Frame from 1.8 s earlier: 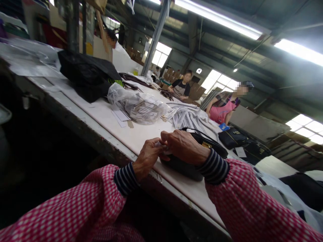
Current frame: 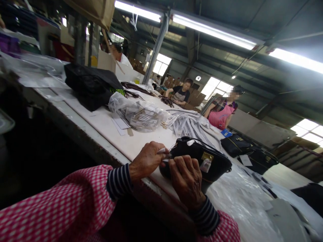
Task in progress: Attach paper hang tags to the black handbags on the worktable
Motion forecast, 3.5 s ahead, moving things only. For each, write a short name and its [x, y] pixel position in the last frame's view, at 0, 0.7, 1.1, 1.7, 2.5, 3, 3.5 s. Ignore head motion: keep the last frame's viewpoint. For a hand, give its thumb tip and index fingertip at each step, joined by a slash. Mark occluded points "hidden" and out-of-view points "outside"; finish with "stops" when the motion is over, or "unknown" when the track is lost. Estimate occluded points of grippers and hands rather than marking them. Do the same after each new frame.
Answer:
small white paper tag: [166, 160] [167, 156] [168, 154] [168, 153] [170, 153] hidden hidden
right hand: [172, 164]/[170, 163] [172, 156]/[172, 155] [171, 156]/[171, 158] [171, 155]/[173, 158] [169, 157]/[172, 162] [170, 160]/[170, 163] [171, 160]/[170, 165]

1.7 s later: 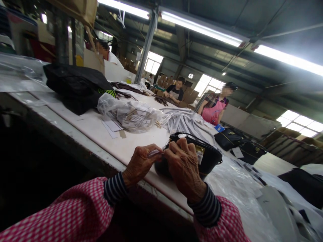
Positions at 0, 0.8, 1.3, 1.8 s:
right hand: [165, 155]/[167, 158] [162, 157]/[166, 161] [163, 160]/[164, 162] [164, 160]/[164, 164]

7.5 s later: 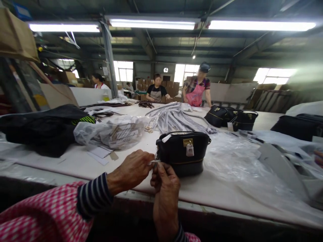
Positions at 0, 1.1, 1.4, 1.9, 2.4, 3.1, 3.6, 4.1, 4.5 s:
left hand: [151, 162]/[149, 173] [146, 164]/[149, 171] [154, 164]/[148, 174] [157, 165]/[148, 177] [154, 162]/[149, 173] [156, 165]/[153, 178] [143, 173]/[151, 174] [146, 173]/[153, 176] [154, 165]/[152, 178]
right hand: [158, 163]/[158, 167] [158, 161]/[157, 166] [158, 164]/[155, 167] [159, 163]/[160, 168] [160, 166]/[153, 163] [160, 163]/[157, 163] [160, 163]/[156, 165] [162, 165]/[157, 164] [162, 169]/[157, 170]

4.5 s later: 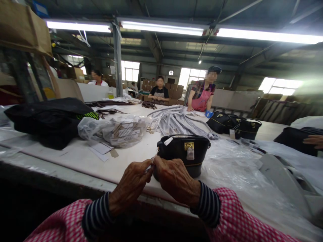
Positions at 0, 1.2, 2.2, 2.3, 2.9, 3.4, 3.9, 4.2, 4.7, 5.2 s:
black handbag with gold lock: [183, 154] [183, 154] [183, 154] [183, 154] [183, 154] [183, 162] stops
small bunch of white paper slips: [148, 169] [141, 163] [145, 158] [145, 157] [153, 161] [155, 178] [144, 207] [149, 201] stops
small white paper tag: [153, 162] [193, 178] [193, 178] [193, 178] [193, 178] [193, 178] [193, 178] [193, 178] [193, 178] hidden
left hand: [154, 166]/[151, 178] [152, 161]/[152, 161] [152, 160]/[151, 162] [153, 160]/[153, 161] [159, 161]/[160, 164] [168, 174]/[170, 183] [137, 188]/[152, 175] [146, 188]/[158, 188] [158, 192]/[162, 201] [166, 194]/[167, 197]
right hand: [162, 170]/[157, 171] [177, 197]/[178, 204] [157, 168]/[153, 166] [156, 168]/[153, 166] [175, 180]/[178, 182] [199, 183]/[190, 185] [147, 208]/[149, 207] [147, 206]/[145, 222] [166, 202]/[161, 203] [178, 186]/[174, 185]

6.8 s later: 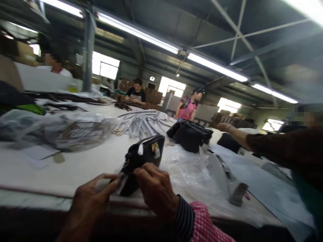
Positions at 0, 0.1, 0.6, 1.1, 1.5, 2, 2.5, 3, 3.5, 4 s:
small bunch of white paper slips: [103, 184] [104, 182] [104, 180] [110, 176] [111, 178] [114, 180] [109, 181] [103, 183] [105, 189] [104, 187]
small white paper tag: [121, 183] [122, 182] [118, 182] [118, 182] [119, 179] [119, 176] [117, 176] [116, 176] hidden hidden
left hand: [122, 178]/[116, 180] [123, 177]/[119, 180] [122, 175]/[122, 178] [122, 171]/[124, 176] [122, 175]/[126, 173] [118, 177]/[121, 182] [113, 180]/[117, 177] [116, 177]/[119, 175] [114, 180]/[122, 177] [115, 180]/[121, 178]
right hand: [139, 179]/[133, 178] [142, 178]/[137, 179] [128, 182]/[123, 181] [127, 181]/[123, 181] [128, 179]/[124, 179] [126, 174]/[122, 173] [125, 171]/[123, 179] [126, 170]/[125, 179] [127, 171]/[124, 179] [125, 180]/[123, 183]

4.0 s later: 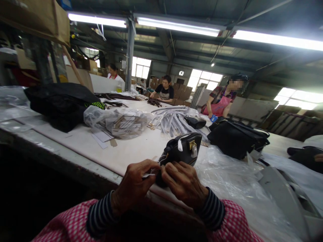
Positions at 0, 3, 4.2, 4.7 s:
small bunch of white paper slips: [147, 175] hidden [152, 177] [154, 171]
right hand: [165, 175]/[162, 176] outside [243, 216]/[244, 227] [163, 168]/[163, 177]

